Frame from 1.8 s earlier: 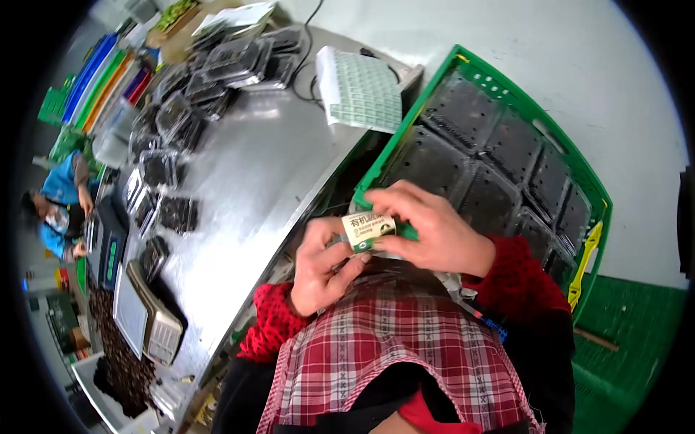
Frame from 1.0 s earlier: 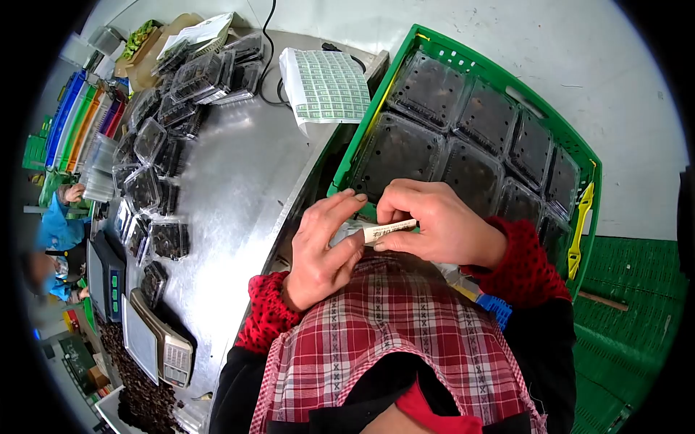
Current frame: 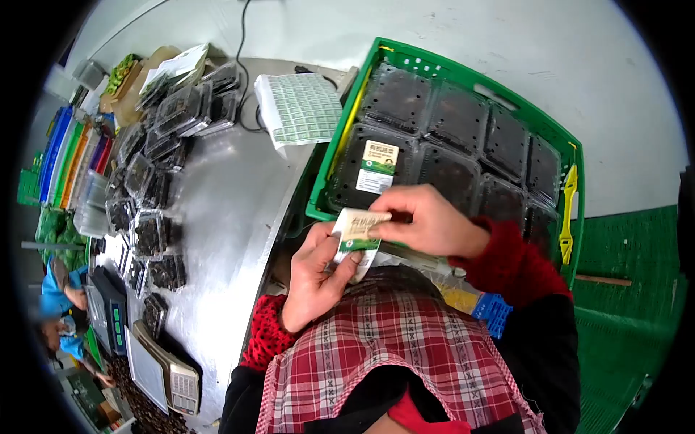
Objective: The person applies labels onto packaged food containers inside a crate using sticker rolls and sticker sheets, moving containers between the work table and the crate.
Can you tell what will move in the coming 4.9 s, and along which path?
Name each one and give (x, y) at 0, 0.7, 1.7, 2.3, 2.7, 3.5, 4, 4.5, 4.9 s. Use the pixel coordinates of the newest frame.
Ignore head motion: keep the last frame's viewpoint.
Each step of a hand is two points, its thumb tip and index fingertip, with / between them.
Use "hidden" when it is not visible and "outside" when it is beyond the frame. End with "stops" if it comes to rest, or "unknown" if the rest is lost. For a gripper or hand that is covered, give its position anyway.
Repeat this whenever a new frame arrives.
strip of green and white labels: (354, 250) (430, 243) (502, 247) (528, 238) (540, 248) (543, 239) (538, 214) (521, 218) (513, 199)
green and white product label: (361, 231) (447, 186) stops
green and white product label: hidden (417, 233) (544, 199) (511, 218) stops
green and white product label: hidden hidden (476, 234) (499, 240) (576, 227) (548, 246) stops
green and white product label: hidden hidden hidden hidden (518, 237) (555, 205) (555, 168) stops
green and white product label: hidden hidden hidden hidden hidden hidden (512, 213) (548, 134) (516, 137)
green and white product label: hidden hidden hidden hidden hidden hidden hidden (489, 210) (482, 193)
left hand: (356, 253)/(358, 239) (405, 258)/(410, 242) (468, 267)/(474, 255) (486, 254)/(498, 240) (502, 266)/(506, 255) (505, 262)/(508, 253) (495, 236)/(503, 224) (487, 242)/(484, 235) (476, 225)/(481, 204)
right hand: (376, 236)/(372, 219) (450, 193)/(462, 169) (543, 198)/(548, 189) (506, 248)/(506, 231) (573, 227)/(579, 217) (572, 195)/(576, 186) (532, 194)/(532, 169) (551, 133)/(551, 125) (508, 190)/(500, 166)

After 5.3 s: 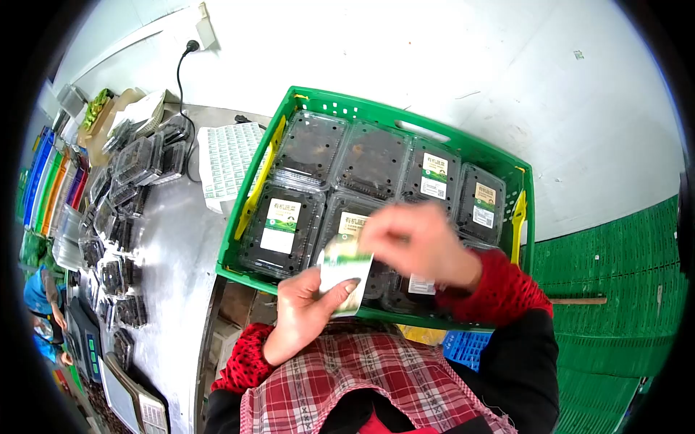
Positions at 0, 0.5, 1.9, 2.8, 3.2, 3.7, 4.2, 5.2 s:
strip of green and white labels: (344, 282) (307, 260) (219, 312) (218, 297) stops
sheet of small green stickers: (229, 162) (229, 162) (229, 162) (186, 169) (100, 251) (96, 255) (101, 263) (215, 268)
green and white product label: (347, 260) (384, 157) stops
green and white product label: hidden (334, 243) (320, 141) stops
left hand: (347, 286)/(345, 276) (304, 280)/(304, 264) (210, 301)/(221, 309) (171, 181)/(179, 182) (97, 228)/(93, 216) (99, 242)/(92, 235) (81, 259)/(79, 258) (141, 196)/(154, 200)
right hand: (375, 227)/(372, 220) (341, 209)/(340, 184) (207, 298)/(200, 291) (201, 272)/(194, 265) (123, 222)/(109, 197) (108, 237)/(99, 228) (312, 137)/(319, 145) (359, 198)/(365, 173)

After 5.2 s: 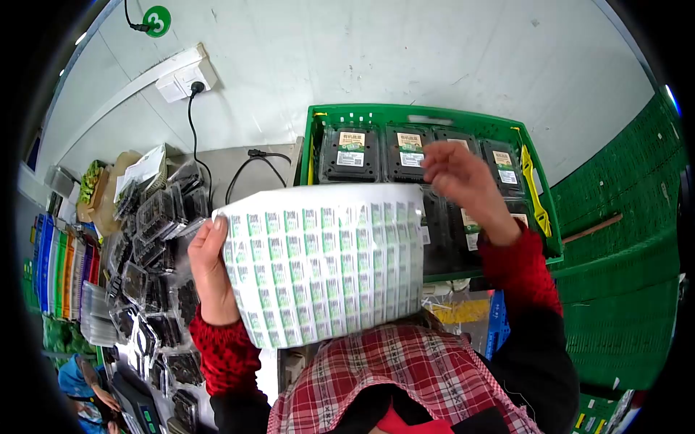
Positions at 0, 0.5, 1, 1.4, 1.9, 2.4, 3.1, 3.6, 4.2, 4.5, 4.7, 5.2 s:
sheet of small green stickers: (324, 264) (364, 246) (378, 253) (381, 248) (385, 243) (376, 256) (377, 260) (374, 255) (372, 242) (362, 242) (365, 251) (349, 273)
left hand: (219, 219)/(233, 221) (253, 214)/(263, 219) (269, 219)/(272, 217) (269, 217)/(270, 216) (272, 230)/(264, 217) (256, 216)/(256, 216) (284, 202)/(287, 210) (279, 202)/(284, 208) (269, 196)/(275, 202) (262, 200)/(268, 202) (261, 202)/(267, 206) (263, 235)/(263, 232)
right hand: (429, 170)/(425, 152) (429, 187)/(423, 177) (440, 214)/(445, 209) (450, 219)/(454, 213) (453, 222)/(456, 216) (450, 229)/(460, 225) (430, 226)/(427, 215) (473, 142)/(474, 147) (510, 165)/(518, 157) (524, 225)/(528, 211) (514, 222)/(520, 202) (401, 237)/(393, 203)

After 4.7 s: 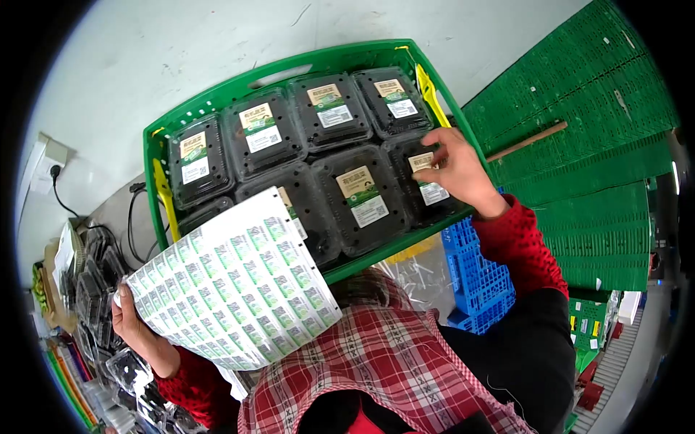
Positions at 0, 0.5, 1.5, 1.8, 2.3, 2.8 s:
sheet of small green stickers: (230, 288) (220, 326) (200, 351) (158, 301) (156, 285) (162, 302)
left hand: (121, 286)/(129, 285) (134, 323)/(133, 320) (129, 340)/(134, 339) (111, 340)/(114, 334) (151, 330)/(156, 330) (191, 364)/(185, 372)
right hand: (417, 175)/(420, 147) (243, 276)/(215, 243) (209, 324)/(191, 322) (278, 220)/(287, 213) (211, 250)/(215, 235) (199, 251)/(199, 224)

